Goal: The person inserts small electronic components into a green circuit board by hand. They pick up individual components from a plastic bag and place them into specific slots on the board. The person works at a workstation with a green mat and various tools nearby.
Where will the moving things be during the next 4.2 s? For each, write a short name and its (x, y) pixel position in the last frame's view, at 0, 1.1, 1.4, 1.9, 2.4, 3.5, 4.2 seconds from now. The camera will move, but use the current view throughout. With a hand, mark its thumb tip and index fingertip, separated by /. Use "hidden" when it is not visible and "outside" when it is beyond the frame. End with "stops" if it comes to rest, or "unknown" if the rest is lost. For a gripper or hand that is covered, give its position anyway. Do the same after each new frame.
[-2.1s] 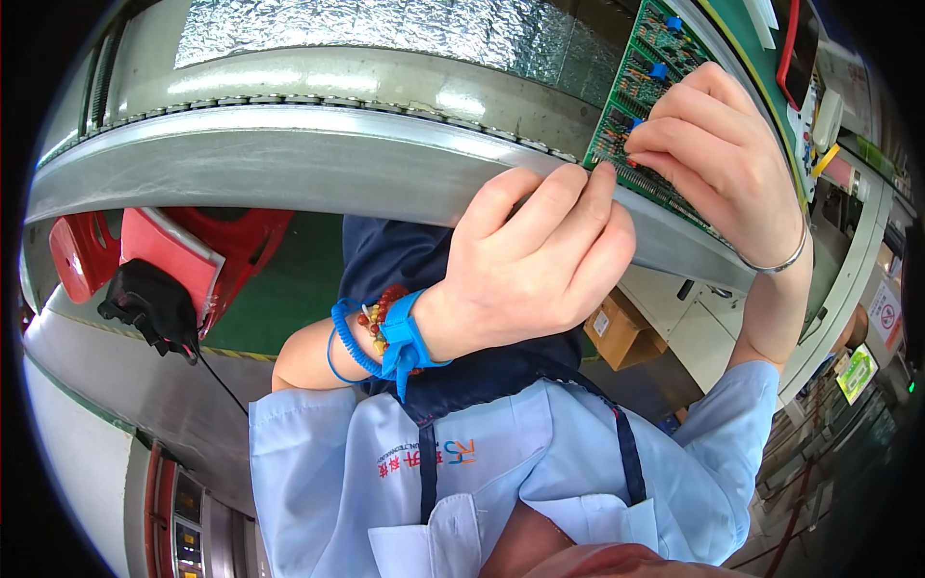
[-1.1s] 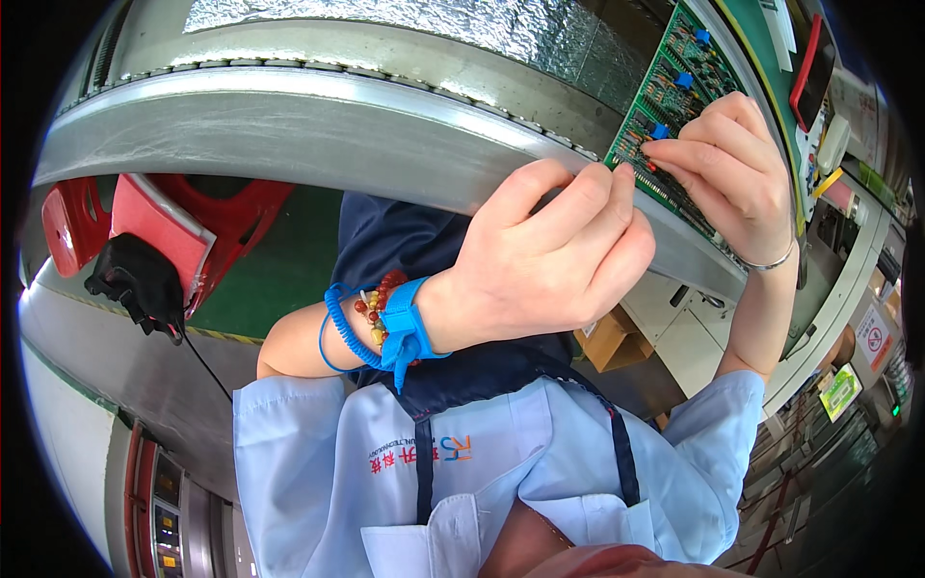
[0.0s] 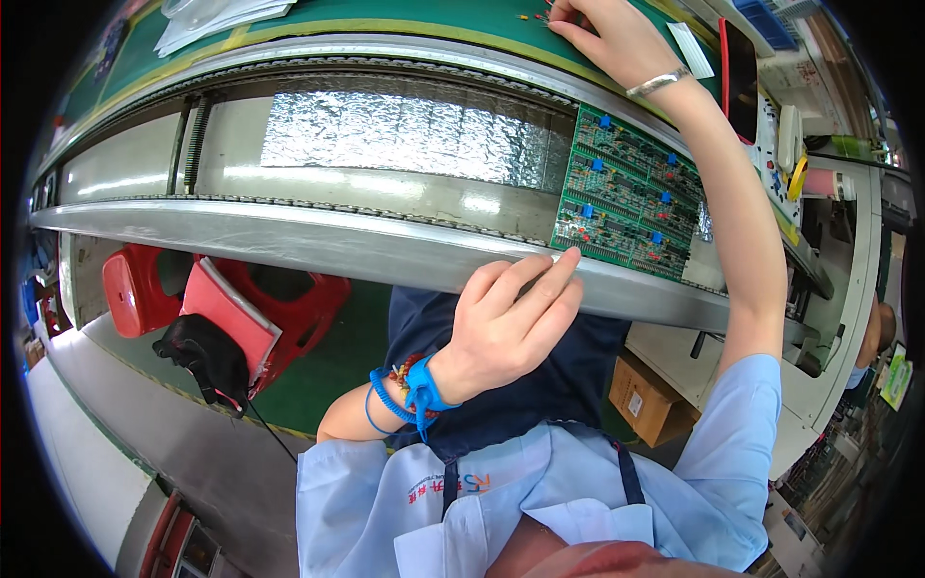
small red LED: (546, 19) (615, 220) (614, 223) (606, 223) (615, 180) (608, 191) (595, 182)
left hand: (551, 296)/(569, 284) (590, 224)/(585, 216) (591, 229)/(588, 223) (593, 231)/(589, 231) (566, 278)/(586, 262) (581, 262)/(591, 229) (584, 285)/(585, 265)
right hand: (558, 22)/(567, 18) (630, 220)/(621, 204) (629, 224)/(619, 211) (621, 230)/(612, 216) (637, 183)/(637, 175) (635, 199)/(629, 184) (621, 198)/(615, 181)

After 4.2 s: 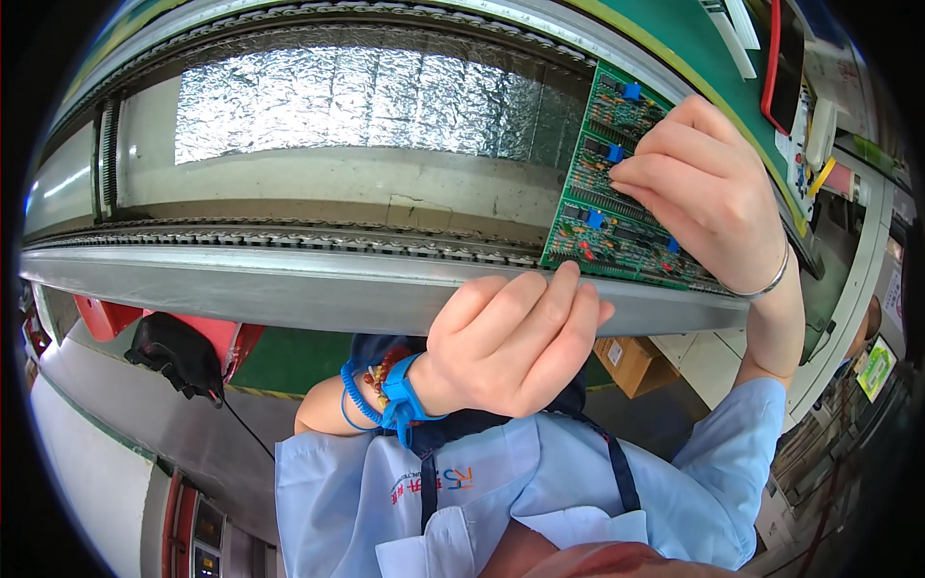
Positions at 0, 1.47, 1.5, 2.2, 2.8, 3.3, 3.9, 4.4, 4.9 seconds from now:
small LED with wire leads: hidden outside outside (670, 112) (595, 109) (689, 177) (651, 274) (636, 293) (635, 283)
left hand: (580, 301)/(584, 288) (570, 286)/(586, 283) (571, 286)/(586, 284) (541, 282)/(558, 294) (331, 78)/(348, 61) (355, 80)/(364, 73) (597, 316)/(615, 280) (608, 292)/(621, 279) (609, 296)/(618, 283)
right hand: (638, 193)/(636, 175) outside outside (682, 123)/(667, 105) (627, 129)/(618, 103) (709, 194)/(706, 175) (675, 280)/(670, 270) (640, 295)/(654, 287) (642, 285)/(650, 271)

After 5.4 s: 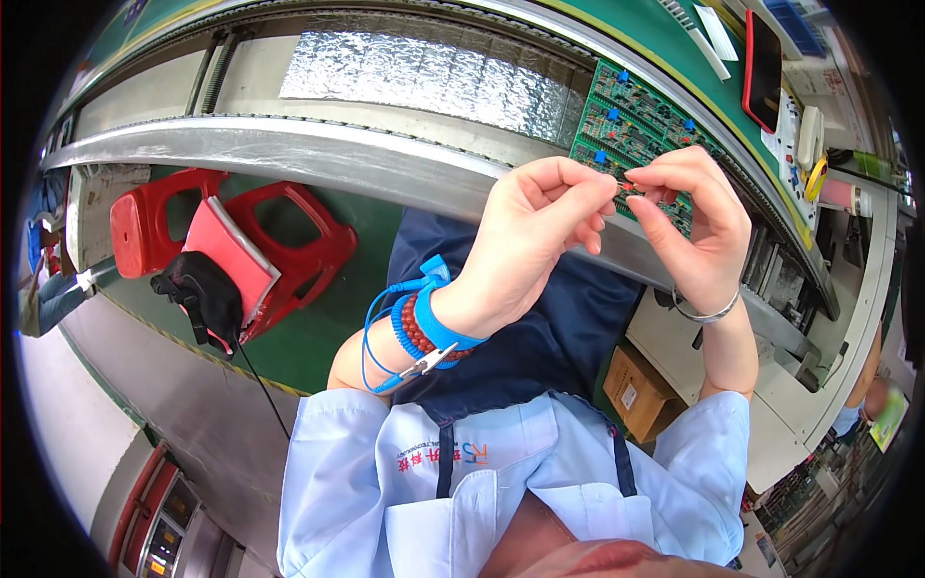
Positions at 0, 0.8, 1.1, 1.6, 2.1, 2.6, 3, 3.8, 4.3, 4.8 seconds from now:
small LED with wire leads: (624, 186) (632, 198) (629, 198) (626, 207) (619, 200) (612, 176) (611, 183) (611, 137) stops
left hand: (603, 184)/(610, 191) (608, 214)/(620, 194) (603, 212)/(617, 192) (604, 217)/(611, 204) (596, 213)/(602, 193) (593, 196)/(596, 173) (592, 199)/(598, 178) (581, 218)/(590, 199) stops
right hand: (632, 201)/(633, 175) (637, 205)/(638, 189) (637, 208)/(637, 183) (634, 217)/(633, 195) (627, 207)/(628, 187) unknown

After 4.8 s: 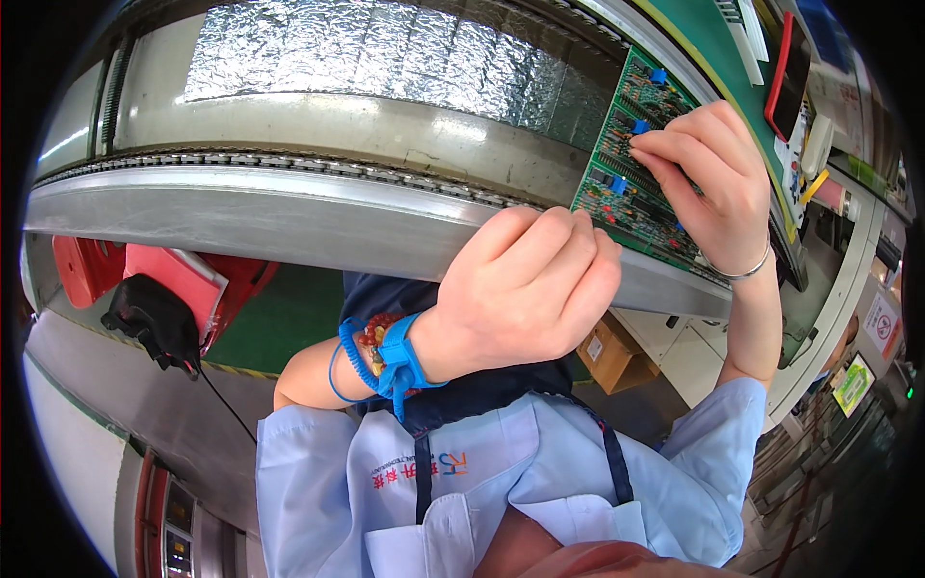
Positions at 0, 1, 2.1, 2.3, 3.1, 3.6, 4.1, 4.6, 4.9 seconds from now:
small green LED: hidden hidden hidden outside (713, 229) (693, 233) (664, 269) (653, 269) (695, 150)
left hand: (589, 252)/(597, 241) (590, 254)/(596, 242) (576, 247)/(591, 242) (580, 259)/(596, 260) (680, 239)/(683, 225) (660, 239)/(661, 229) (634, 272)/(647, 269) (618, 280)/(632, 261) (594, 254)/(626, 234)
right hand: (647, 158)/(654, 145) (661, 169)/(654, 148) outside outside (721, 244)/(723, 226) (694, 245)/(704, 224) (671, 276)/(682, 263) (667, 273)/(675, 263) (706, 166)/(715, 152)

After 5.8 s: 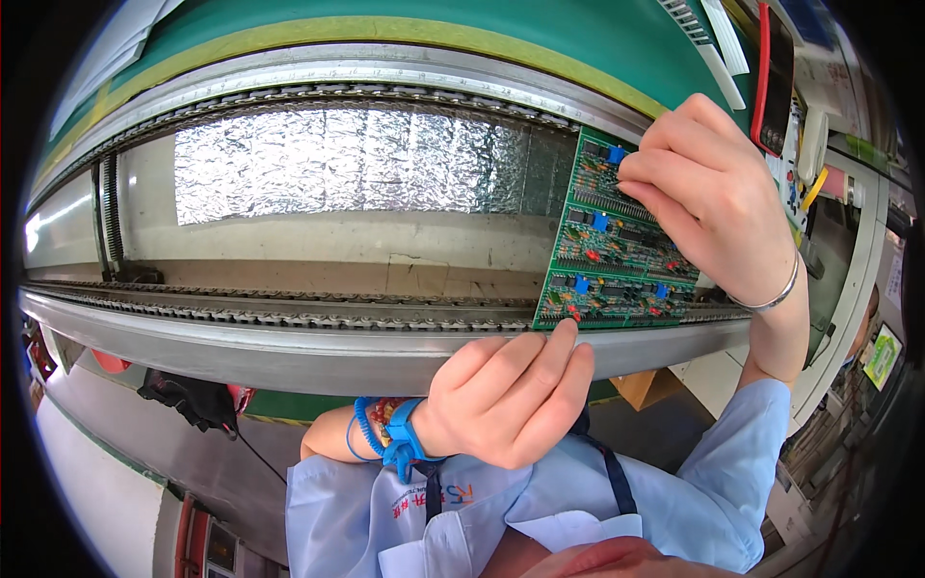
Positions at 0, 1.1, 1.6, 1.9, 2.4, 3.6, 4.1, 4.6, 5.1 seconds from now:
small red LED: hidden hidden hidden hidden hidden (639, 309) (631, 295) (609, 319) (606, 294)
left hand: (551, 353)/(573, 348) (570, 345)/(567, 338) (573, 346)/(567, 342) (572, 340)/(570, 338) (568, 332)/(569, 333) (615, 334)/(613, 309) (614, 315)/(603, 308) (581, 328)/(585, 333) (571, 304)/(572, 307)
right hand: (646, 190)/(644, 172) (632, 201)/(629, 172) (651, 209)/(633, 178) (650, 210)/(632, 175) outside (671, 311)/(633, 289) (647, 309)/(638, 285) (622, 323)/(617, 311) (624, 304)/(612, 289)

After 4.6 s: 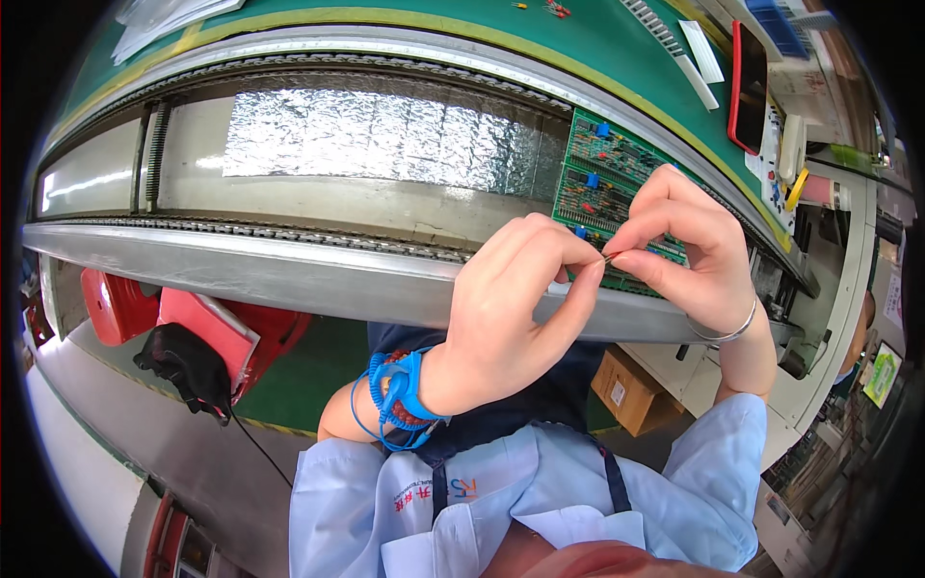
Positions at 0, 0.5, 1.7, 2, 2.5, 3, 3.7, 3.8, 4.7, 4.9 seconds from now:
small red LED: (608, 256) (604, 235) (599, 149) (596, 147) (596, 149) (597, 150) (600, 157) stops
left hand: (585, 266)/(589, 262) (576, 246)/(577, 243) (556, 303)/(563, 285) (552, 299)/(558, 279) (555, 299)/(559, 278) (563, 293)/(561, 279) (565, 293)/(562, 284) (566, 293)/(560, 284) (558, 285)/(562, 273) (545, 275)/(554, 261)
right hand: (620, 264)/(615, 248) (620, 244)/(609, 233) (626, 161)/(619, 142) (624, 158)/(623, 142) (629, 167)/(616, 139) (625, 164)/(620, 143) (632, 174)/(620, 151) (631, 175)/(619, 151) (646, 168)/(634, 145) (688, 189)/(676, 172)

